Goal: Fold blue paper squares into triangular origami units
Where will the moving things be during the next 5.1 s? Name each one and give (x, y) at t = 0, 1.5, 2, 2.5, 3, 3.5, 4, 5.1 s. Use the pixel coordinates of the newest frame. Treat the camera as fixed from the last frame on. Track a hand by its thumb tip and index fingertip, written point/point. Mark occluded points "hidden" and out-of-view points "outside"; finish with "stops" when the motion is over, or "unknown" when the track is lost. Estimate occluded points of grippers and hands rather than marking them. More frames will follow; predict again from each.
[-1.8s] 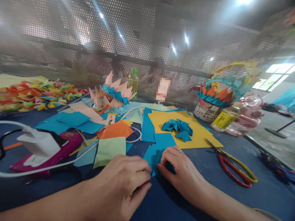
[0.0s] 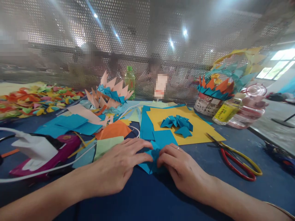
partly folded blue origami paper: (153, 162) (153, 166) (153, 164) (151, 161) (150, 160) (150, 160) (160, 161) (156, 167)
left hand: (131, 160)/(152, 163) (148, 160)/(144, 166) (147, 161)/(144, 165) (146, 160)/(143, 152) (142, 159)/(145, 156) (139, 157)/(140, 152) (141, 164)/(156, 171) (138, 162)/(147, 171)
right hand: (168, 160)/(159, 169) (169, 183)/(153, 185) (168, 184)/(149, 179) (168, 184)/(149, 180) (168, 184)/(149, 181) (168, 184)/(149, 181) (174, 157)/(160, 154) (166, 171)/(162, 172)

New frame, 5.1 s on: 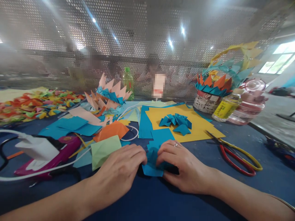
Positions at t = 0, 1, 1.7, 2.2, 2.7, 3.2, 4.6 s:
left hand: (136, 160)/(144, 168) (151, 171)/(153, 181) (149, 165)/(145, 174) (146, 164)/(145, 174) (148, 165)/(145, 173) (145, 164)/(146, 171) (143, 182)/(149, 184)
right hand: (163, 168)/(159, 169) (175, 170)/(167, 183) (176, 171)/(166, 183) (173, 171)/(155, 177) (174, 174)/(159, 184) (171, 183)/(160, 186) (167, 185)/(159, 189)

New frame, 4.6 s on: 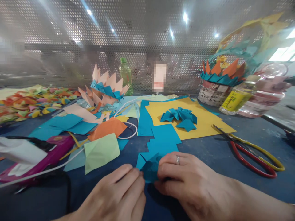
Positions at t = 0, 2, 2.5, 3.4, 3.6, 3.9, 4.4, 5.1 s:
partly folded blue origami paper: (150, 166) (151, 170) (152, 168) (156, 167) (155, 166) (156, 167) (157, 166) (154, 169)
right hand: (169, 193)/(161, 197) (156, 170)/(164, 173) (158, 170)/(163, 168) (159, 178)/(160, 160) (163, 170)/(161, 158) (160, 181)/(158, 159) (170, 168)/(160, 155) (157, 169)/(158, 158)

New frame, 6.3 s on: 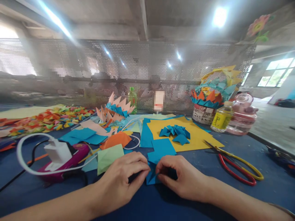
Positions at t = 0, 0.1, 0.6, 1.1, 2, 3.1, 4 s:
left hand: (146, 169)/(152, 173) (144, 167)/(153, 168) (147, 174)/(149, 175) (149, 177)/(146, 180) (145, 177)/(146, 179) (145, 183)/(146, 193) (153, 184)/(147, 176)
right hand: (162, 177)/(158, 178) (162, 177)/(158, 179) (159, 176)/(156, 179) (168, 187)/(152, 197) (167, 186)/(149, 193) (167, 192)/(149, 195) (167, 192)/(151, 195)

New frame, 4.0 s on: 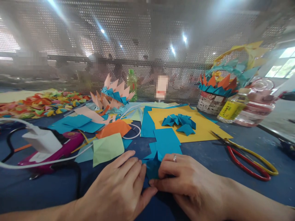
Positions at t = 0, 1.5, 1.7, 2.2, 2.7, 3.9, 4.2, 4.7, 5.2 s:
partly folded blue origami paper: (153, 169) (153, 164) (153, 164) (155, 165) (157, 164) (158, 164) (159, 165) (163, 166) (160, 166)
right hand: (172, 189)/(154, 192) (163, 168)/(157, 168) (165, 168)/(159, 173) (168, 171)/(159, 176) (169, 171)/(162, 177) (173, 178)/(172, 184) (175, 180)/(178, 185) (179, 159)/(163, 162) (173, 173)/(165, 176)

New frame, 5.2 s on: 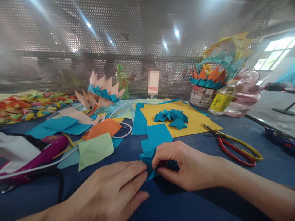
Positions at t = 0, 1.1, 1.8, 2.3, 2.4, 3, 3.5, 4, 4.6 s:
partly folded blue origami paper: (149, 164) (148, 163) (149, 162) (150, 160) (150, 161) (152, 164) (152, 157) (150, 161) (151, 160)
left hand: (144, 191)/(151, 176) (147, 193)/(153, 181) (145, 197)/(153, 181) (150, 194)/(154, 180) (150, 193)/(154, 181) (146, 195)/(153, 182) (142, 194)/(154, 176) (143, 193)/(151, 176) (143, 193)/(155, 179)
right hand: (163, 170)/(155, 174) (165, 169)/(156, 177) (167, 170)/(160, 179) (171, 170)/(161, 179) (169, 171)/(163, 179) (172, 160)/(157, 167) (168, 159)/(160, 163) (164, 167)/(158, 172) (164, 165)/(165, 175)

